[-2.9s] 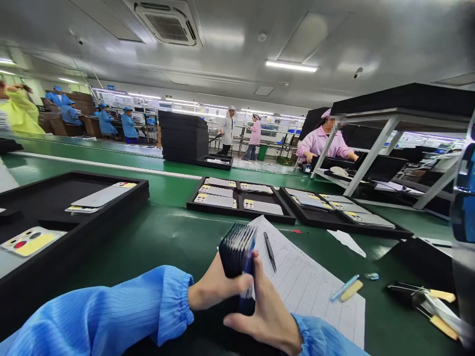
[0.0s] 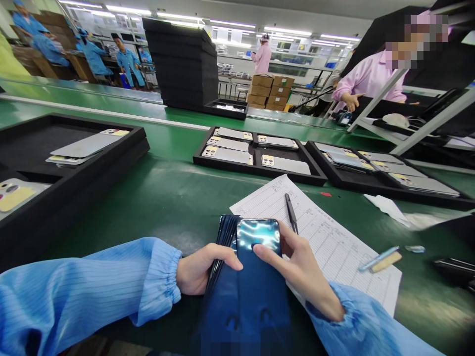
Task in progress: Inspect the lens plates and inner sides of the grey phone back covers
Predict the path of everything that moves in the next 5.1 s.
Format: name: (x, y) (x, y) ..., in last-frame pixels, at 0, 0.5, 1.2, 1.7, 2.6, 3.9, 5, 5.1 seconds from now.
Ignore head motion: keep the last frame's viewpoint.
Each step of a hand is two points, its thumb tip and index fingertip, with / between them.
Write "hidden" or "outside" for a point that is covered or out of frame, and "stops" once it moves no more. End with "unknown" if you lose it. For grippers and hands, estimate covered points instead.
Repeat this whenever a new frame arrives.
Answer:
stack of grey phone back covers: (243, 285) (242, 270) (247, 273) (250, 278) (250, 266) (252, 275) (254, 270) (255, 270)
left hand: (237, 267)/(258, 268) (228, 256)/(244, 258) (238, 262)/(256, 249) (247, 263)/(261, 250) (233, 259)/(257, 251) (245, 249)/(256, 247) (246, 258)/(259, 246) (249, 259)/(261, 245)

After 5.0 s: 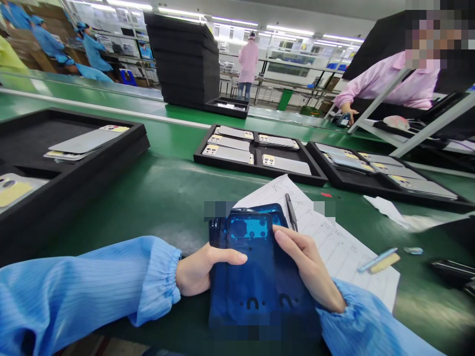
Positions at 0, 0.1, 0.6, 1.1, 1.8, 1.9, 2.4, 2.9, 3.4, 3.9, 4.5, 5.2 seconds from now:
stack of grey phone back covers: (254, 270) (255, 271) (260, 265) (260, 264) (254, 275) (256, 272) (261, 269) (265, 260) (255, 271) (255, 272) (270, 253) (255, 276)
left hand: (246, 258)/(260, 247) (249, 259)/(261, 245) (234, 247)/(252, 251) (239, 252)/(255, 250) (251, 262)/(262, 244) (246, 256)/(259, 247) (250, 254)/(259, 243) (248, 256)/(258, 245) (252, 259)/(260, 242) (244, 250)/(257, 246) (243, 247)/(262, 249) (253, 260)/(260, 240)
right hand: (273, 235)/(258, 225) (266, 243)/(255, 232) (278, 231)/(274, 232) (283, 225)/(281, 203) (259, 248)/(255, 238) (264, 239)/(260, 233) (267, 237)/(266, 233) (291, 220)/(310, 187) (273, 231)/(258, 226) (260, 244)/(259, 235) (302, 213)/(307, 189) (258, 252)/(255, 234)

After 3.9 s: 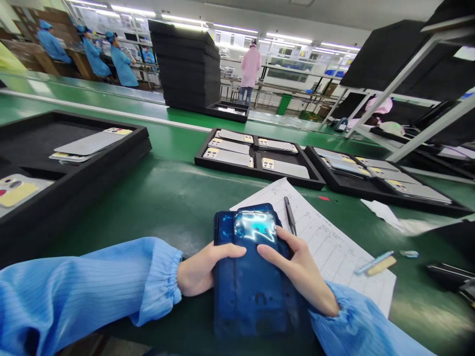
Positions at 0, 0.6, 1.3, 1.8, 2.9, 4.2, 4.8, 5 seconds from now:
stack of grey phone back covers: (254, 273) (269, 254) (254, 276) (254, 278) (260, 267) (254, 277) (268, 262) (262, 270)
left hand: (244, 251)/(256, 248) (243, 248)/(261, 250) (253, 261)/(259, 241) (243, 251)/(256, 244) (250, 253)/(254, 237) (245, 251)/(251, 238) (247, 249)/(258, 243) (251, 258)/(257, 242)
right hand: (259, 245)/(258, 237) (300, 215)/(304, 192) (257, 253)/(254, 236) (255, 252)/(253, 248) (271, 234)/(270, 224) (260, 245)/(260, 234) (289, 225)/(286, 221) (279, 230)/(277, 227)

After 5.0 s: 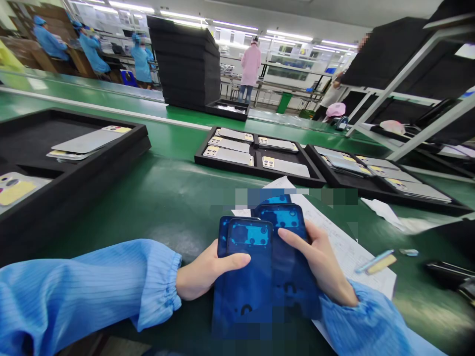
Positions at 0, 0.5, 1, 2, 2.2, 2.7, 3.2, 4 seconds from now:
stack of grey phone back covers: (263, 269) (258, 277) (259, 278) (260, 257) (262, 243) (244, 207) (250, 227) (271, 217)
left hand: (252, 257)/(258, 241) (251, 249)/(257, 238) (251, 252)/(251, 272) (252, 229)/(247, 232) (256, 221)/(241, 206) (260, 199)/(226, 152) (278, 247)/(255, 185) (287, 193)/(296, 181)
right hand: (280, 228)/(278, 226) (263, 246)/(264, 236) (260, 251)/(260, 243) (270, 230)/(264, 220) (263, 224)/(262, 207) (235, 235)/(261, 183) (225, 271)/(224, 216) (240, 242)/(246, 211)

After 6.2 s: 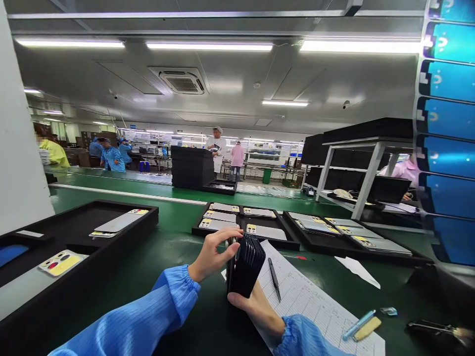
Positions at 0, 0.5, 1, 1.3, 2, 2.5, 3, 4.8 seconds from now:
left hand: (238, 244)/(244, 239) (245, 253)/(245, 241) (240, 250)/(243, 240) (233, 243)/(237, 239) (241, 255)/(239, 238) (243, 258)/(241, 250) (241, 257)/(244, 245) (253, 272)/(241, 247)

